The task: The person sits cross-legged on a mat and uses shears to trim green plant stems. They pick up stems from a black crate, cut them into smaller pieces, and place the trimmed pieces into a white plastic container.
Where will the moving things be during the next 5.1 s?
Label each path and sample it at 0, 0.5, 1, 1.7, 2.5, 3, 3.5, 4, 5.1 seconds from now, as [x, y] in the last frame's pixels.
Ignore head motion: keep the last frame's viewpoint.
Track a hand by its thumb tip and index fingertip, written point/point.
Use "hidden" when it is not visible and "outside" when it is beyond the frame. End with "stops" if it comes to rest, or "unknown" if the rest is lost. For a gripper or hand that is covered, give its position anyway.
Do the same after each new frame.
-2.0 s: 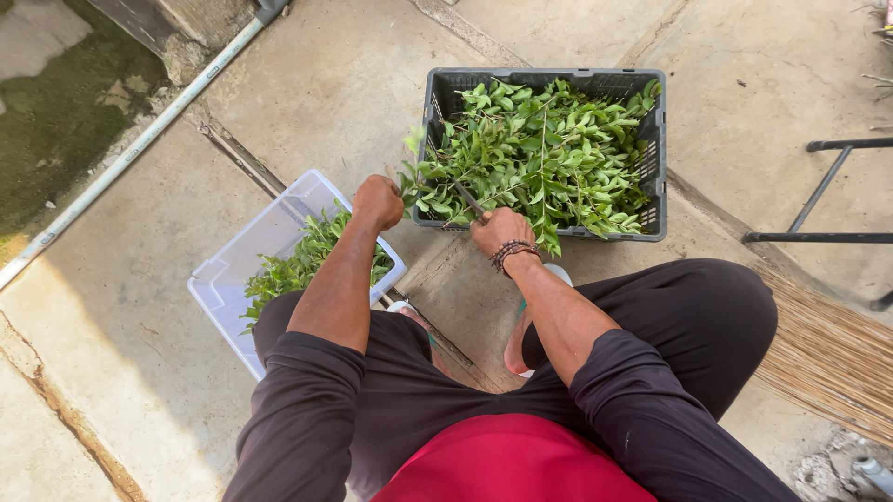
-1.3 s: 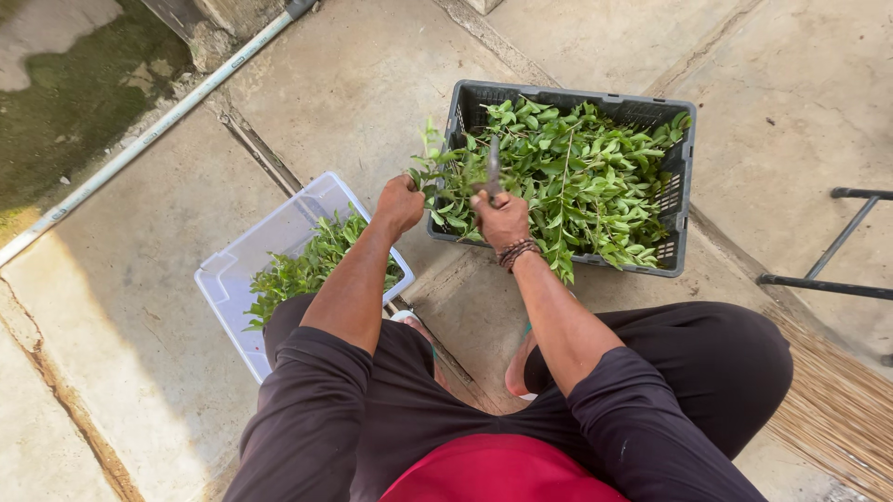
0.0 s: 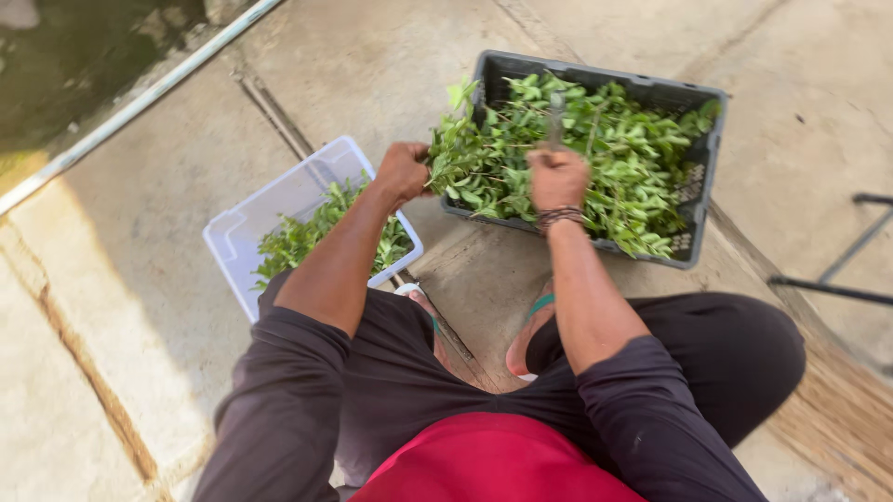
metal pruning shears: [555, 127] [612, 167] [648, 130] [541, 156] [512, 204] [508, 196] [511, 203] [512, 211] [539, 224]
bunch of leafy green sprigs: [451, 144] [290, 209] [300, 260] hidden hidden hidden hidden hidden hidden
bunch of leafy green sprigs: hidden hidden hidden hidden [476, 183] [478, 184] [479, 187] [478, 191] [507, 161]
left hand: [434, 166]/[445, 156] [279, 232]/[275, 213] [325, 286]/[313, 291] [481, 191]/[477, 174] [451, 205]/[461, 198] [451, 210]/[460, 200] [450, 215]/[461, 208] [445, 207]/[448, 206] [482, 189]/[481, 180]
right hand: [531, 152]/[534, 156] [599, 194]/[601, 196] [615, 159]/[625, 160] [562, 166]/[551, 158] [525, 221]/[538, 229] [520, 214]/[528, 225] [525, 226]/[531, 228] [524, 222]/[536, 230] [554, 247]/[556, 239]

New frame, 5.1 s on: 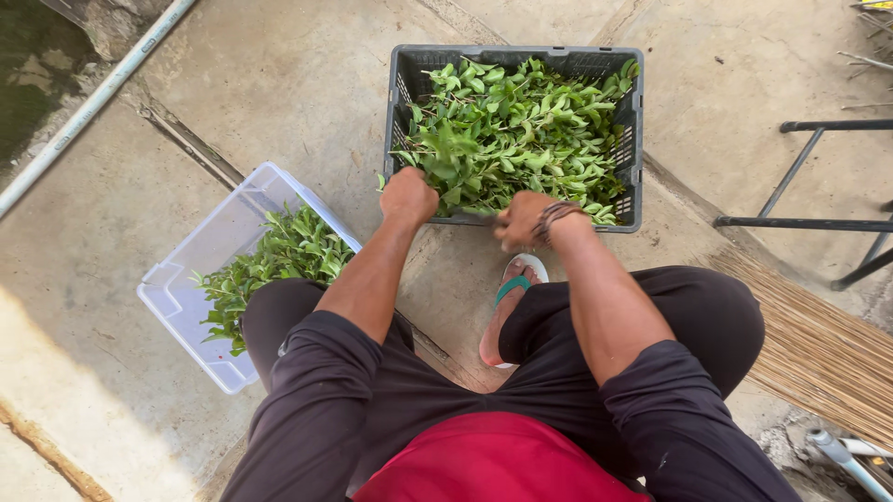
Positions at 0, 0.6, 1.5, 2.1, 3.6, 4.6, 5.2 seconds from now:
metal pruning shears: [486, 215] [530, 109] [490, 141] [469, 188] [486, 201] [504, 146] [481, 167]
bunch of leafy green sprigs: [442, 156] [386, 126] [423, 173] [423, 169] [463, 140] [418, 143] [414, 139]
left hand: [423, 189]/[420, 180] [392, 154]/[390, 155] [427, 208]/[428, 204] [420, 205]/[420, 200] [441, 168]/[437, 155] [428, 181]/[416, 185] [431, 178]/[424, 172]
right hand: [504, 235]/[505, 226] [518, 145]/[523, 142] [496, 167]/[507, 169] [493, 206]/[499, 206] [502, 231]/[512, 226] [502, 171]/[517, 186] [490, 181]/[499, 188]

